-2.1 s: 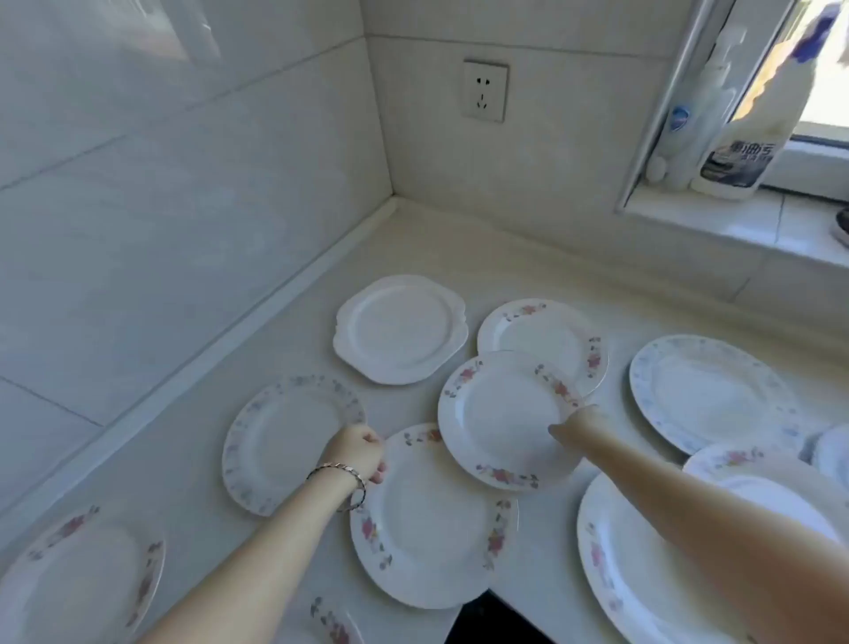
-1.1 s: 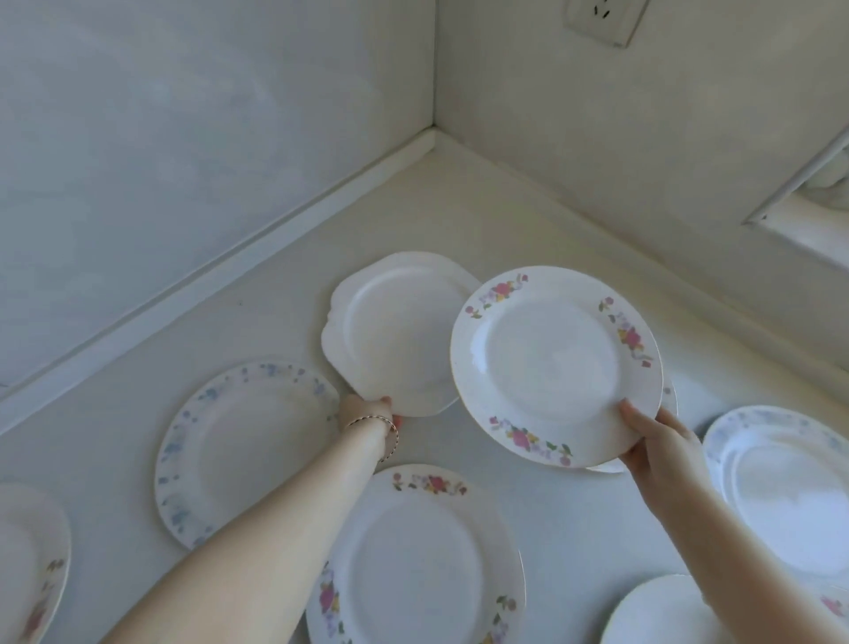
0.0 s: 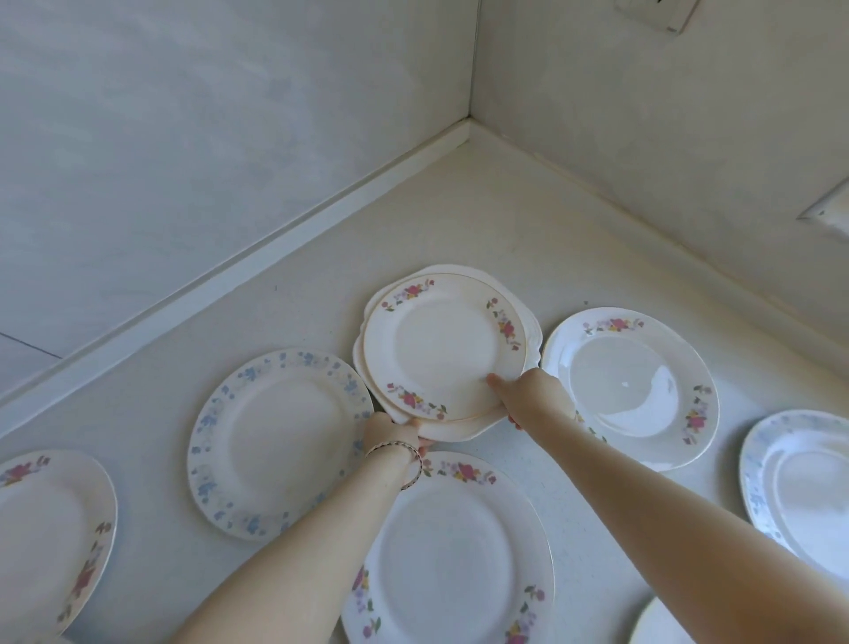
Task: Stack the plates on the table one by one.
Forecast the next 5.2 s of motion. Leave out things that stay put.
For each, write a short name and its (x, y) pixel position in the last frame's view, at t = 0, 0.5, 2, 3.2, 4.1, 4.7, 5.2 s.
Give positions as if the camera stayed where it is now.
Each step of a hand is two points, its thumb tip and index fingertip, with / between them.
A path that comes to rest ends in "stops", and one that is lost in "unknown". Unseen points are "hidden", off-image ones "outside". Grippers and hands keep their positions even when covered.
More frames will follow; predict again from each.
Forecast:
white scalloped plate: (447, 353) (437, 357) (442, 567) (438, 563) (433, 582) stops
pink floral plate: (448, 558) (445, 575) (594, 485) (453, 539) (452, 538) (444, 591) hidden
blue patterned plate: (280, 442) (280, 442) (280, 442) (280, 442) (240, 458) (338, 484) (466, 571)
left hand: (415, 424)/(414, 425) (389, 420)/(388, 427) (366, 566)/(345, 556) (340, 574)/(351, 555) (238, 518)/(248, 527) (268, 570)/(264, 563) (373, 590)/(352, 603)
right hand: (492, 374)/(511, 400) (510, 514)/(527, 514) (672, 547)/(677, 552) (531, 570)/(555, 559) (518, 567)/(548, 526) (516, 514)/(506, 504) (542, 570)/(559, 541)

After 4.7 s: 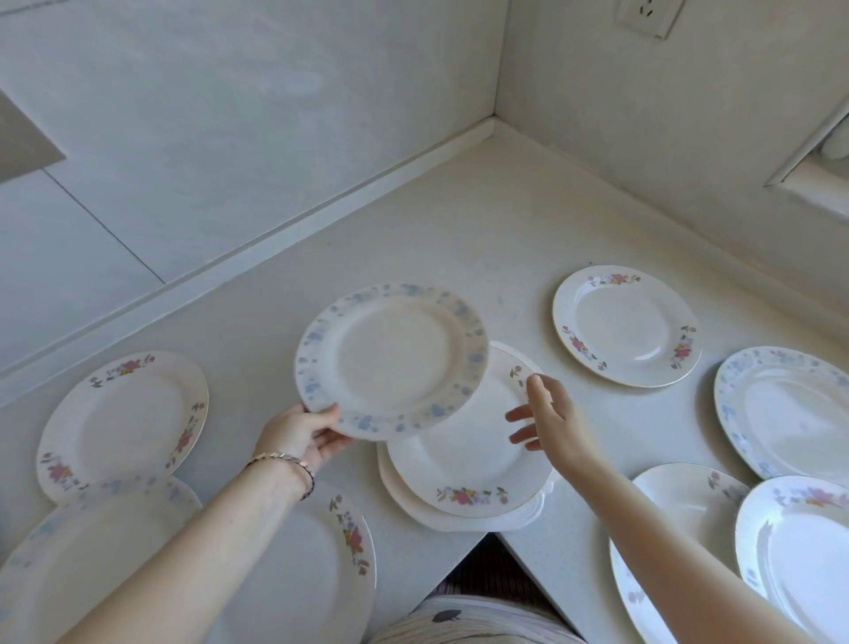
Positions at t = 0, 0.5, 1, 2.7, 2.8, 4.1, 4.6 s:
blue patterned plate: (391, 360) (487, 440) (474, 429) (452, 441) (452, 441) hidden hidden
blue patterned plate: (93, 571) (93, 571) (93, 571) (63, 613) (61, 619) (474, 433) (473, 426)
left hand: (340, 412)/(340, 400) (413, 449)/(398, 453) (396, 429)/(387, 436) outside outside (401, 443)/(378, 453) (405, 413)/(378, 399)
right hand: (528, 373)/(520, 378) (546, 441)/(561, 431) (530, 435)/(554, 422) (332, 504)/(324, 508) (336, 502)/(326, 507) (544, 431)/(559, 417) (547, 410)/(549, 389)

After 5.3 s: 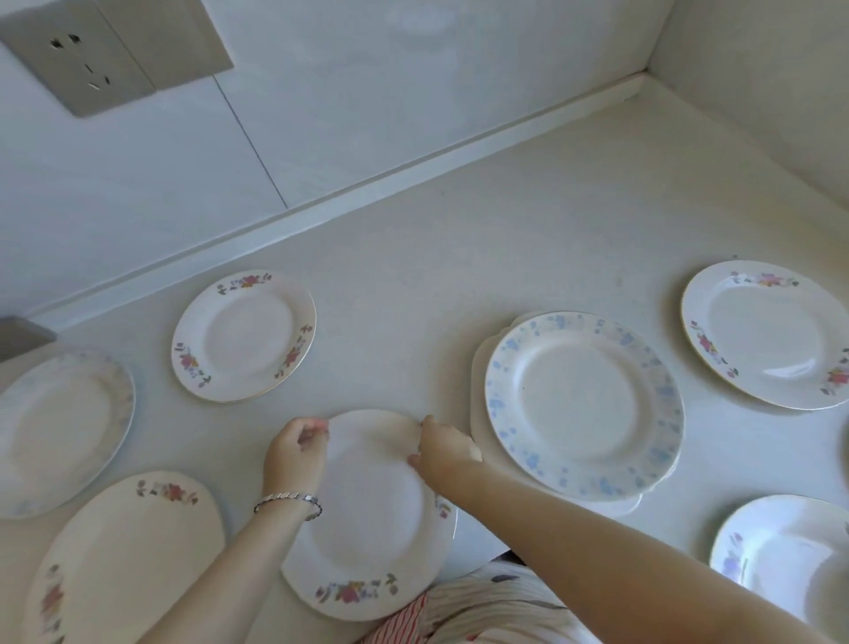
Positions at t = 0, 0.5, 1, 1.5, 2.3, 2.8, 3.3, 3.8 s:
pink floral plate: (369, 514) (460, 416) (612, 410) (584, 411) (576, 406) (573, 396) stops
pink floral plate: (244, 335) (244, 335) (244, 335) (244, 335) (244, 335) (244, 335) (235, 337) (250, 358)
pink floral plate: (123, 568) (123, 568) (123, 568) (123, 568) (123, 568) (123, 568) (123, 568) (155, 583)
left hand: (321, 436)/(334, 432) (378, 389)/(384, 411) (530, 364)/(511, 355) (515, 370)/(493, 354) (505, 370)/(480, 352) (332, 400)/(346, 409) (109, 471)/(112, 480) (183, 478)/(166, 462)
right hand: (413, 455)/(427, 434) (538, 386)/(555, 378) (686, 412)/(686, 417) (651, 413)/(676, 398) (676, 396)/(666, 381) (457, 393)/(449, 387) (254, 361)/(279, 362) (303, 380)/(302, 374)

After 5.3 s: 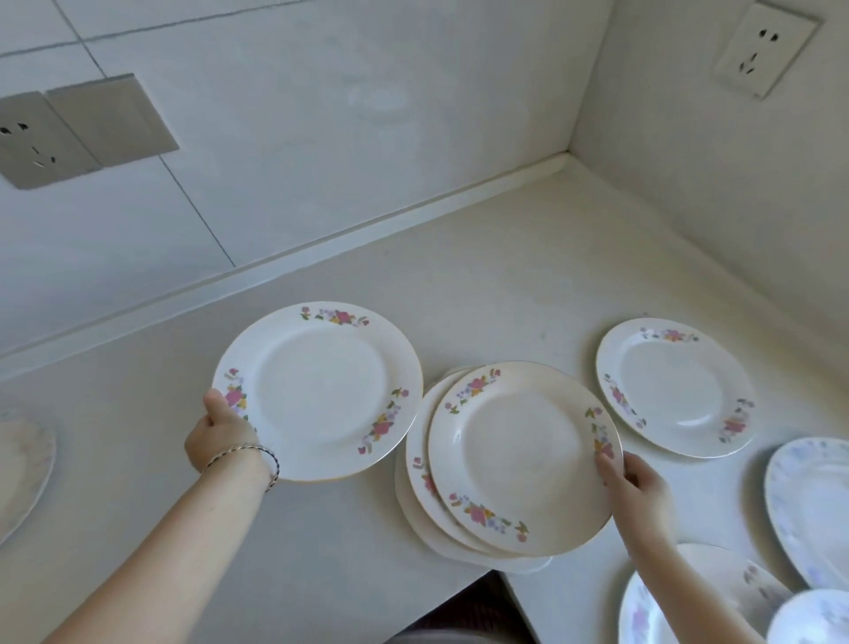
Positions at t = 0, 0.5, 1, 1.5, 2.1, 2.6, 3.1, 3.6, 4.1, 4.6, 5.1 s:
pink floral plate: (525, 457) (493, 459) (505, 461) hidden hidden hidden hidden hidden hidden hidden hidden
pink floral plate: (317, 390) (309, 396) (404, 419) (507, 461) (500, 461) (500, 461) (483, 440) stops
blue patterned plate: (16, 471) (16, 471) (16, 471) (16, 471) (16, 471) (16, 471) (16, 471) (16, 471) outside (215, 395) (469, 436)
left hand: (208, 392)/(240, 406) (194, 393)/(229, 402) (297, 387)/(323, 402) (417, 403)/(406, 447) (408, 411)/(409, 428) (414, 404)/(425, 390) (344, 428)/(355, 427) (35, 542)/(45, 542) outside (122, 466)/(139, 447) (400, 402)/(389, 431)
right hand: (593, 452)/(607, 481) (547, 446)/(581, 425) (576, 416)/(585, 404) (569, 442)/(588, 416) (562, 445)/(585, 420) (576, 422)/(564, 404) (510, 403)/(498, 384) (195, 431)/(196, 430) (172, 444)/(173, 450) (276, 320)/(273, 345) (542, 420)/(560, 415)

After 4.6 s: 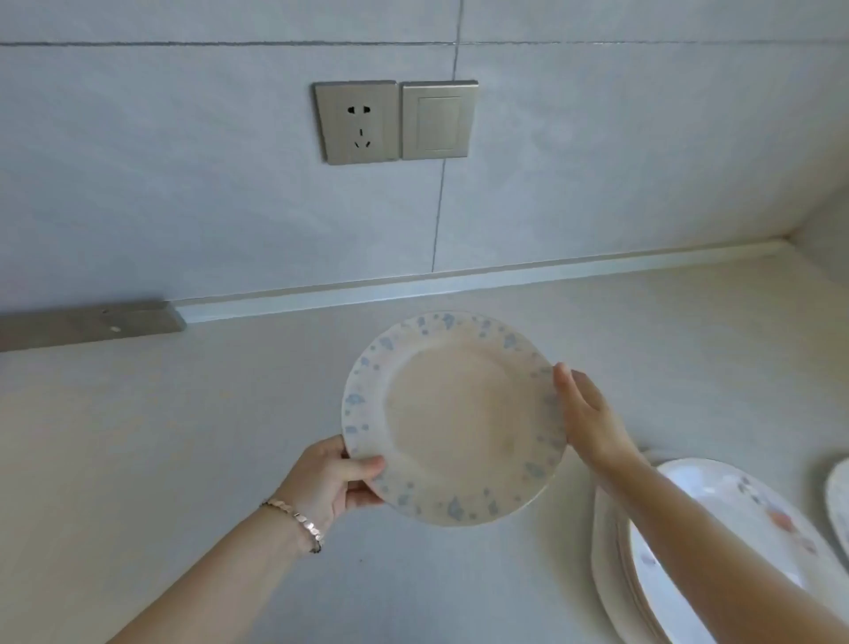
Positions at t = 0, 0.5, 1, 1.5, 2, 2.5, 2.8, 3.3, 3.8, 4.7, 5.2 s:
blue patterned plate: (455, 417) (774, 570) (805, 598) outside outside outside outside hidden hidden hidden hidden
pink floral plate: (840, 505) (840, 505) (840, 505) (840, 505) outside outside (738, 555) (692, 574) (701, 568) (733, 568) (733, 568)
left hand: (389, 474)/(393, 454) (662, 491)/(658, 524) (660, 516)/(629, 532) (661, 511)/(624, 489) (658, 517)/(627, 468) (665, 504)/(638, 464) (746, 482)/(725, 514) (656, 518)/(639, 533) (670, 494)/(664, 501) outside outside
right hand: (552, 363)/(532, 385) (840, 571)/(844, 566) (845, 610)/outside (838, 614)/outside outside outside outside outside outside outside outside

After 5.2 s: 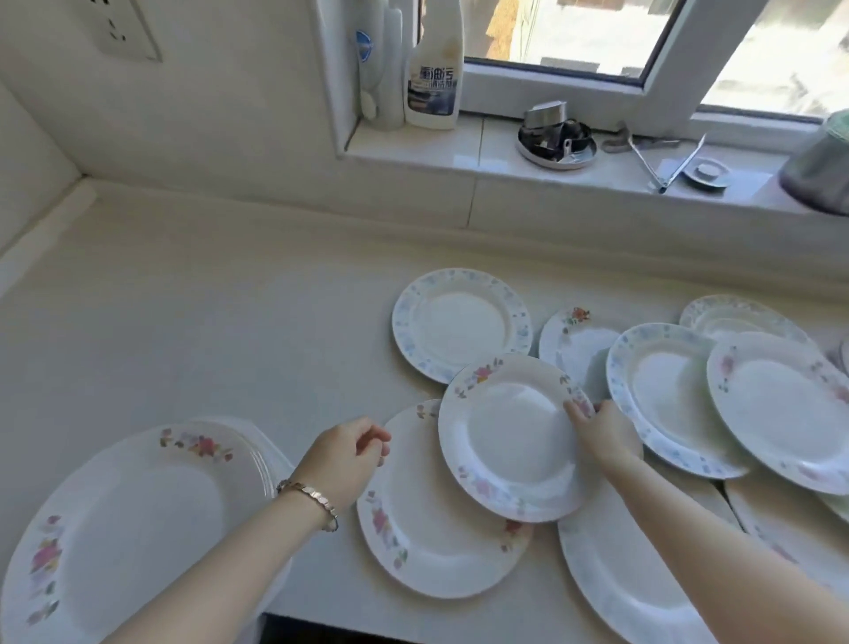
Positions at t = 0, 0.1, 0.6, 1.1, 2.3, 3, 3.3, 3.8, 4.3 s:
pink floral plate: (517, 436) (525, 429) (498, 423) (147, 516) (154, 551) (126, 564) (126, 564) hidden hidden
pink floral plate: (444, 502) (444, 502) (444, 502) (444, 502) (444, 502) (413, 449) (259, 468) (145, 564) (154, 550)
left hand: (372, 438)/(390, 444) (380, 436)/(396, 438) (396, 395)/(404, 419) (72, 471)/(108, 496) (76, 573)/(16, 552) (263, 475)/(249, 440) (145, 450)/(179, 467) (6, 557)/(29, 582) (28, 569)/(8, 597)
right hand: (567, 400)/(585, 420) (568, 397)/(587, 417) (546, 397)/(559, 425) (334, 406)/(329, 428) (412, 444)/(441, 413) (450, 368)/(460, 366) (346, 382)/(353, 388) (247, 496)/(252, 474) (244, 495)/(253, 456)

